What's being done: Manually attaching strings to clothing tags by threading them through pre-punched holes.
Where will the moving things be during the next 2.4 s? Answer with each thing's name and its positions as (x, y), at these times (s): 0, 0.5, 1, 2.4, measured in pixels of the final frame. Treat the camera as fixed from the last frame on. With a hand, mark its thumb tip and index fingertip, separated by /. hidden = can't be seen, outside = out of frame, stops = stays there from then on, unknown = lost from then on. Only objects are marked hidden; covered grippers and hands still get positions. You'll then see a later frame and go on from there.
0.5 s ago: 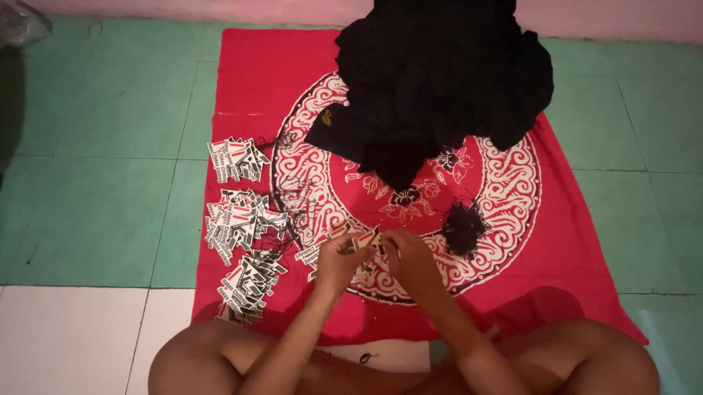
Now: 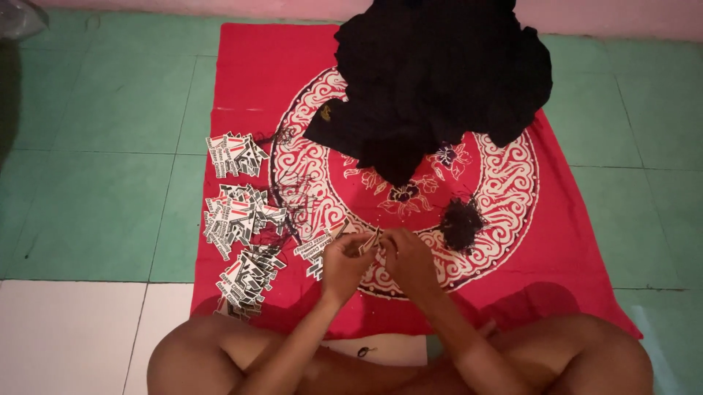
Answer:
white, red and black clothing tag: (366, 242) (362, 244) (362, 247) (353, 235)
left hand: (383, 255)/(377, 238) (373, 246)/(368, 238) (376, 251)/(372, 242) (363, 239)/(352, 219)

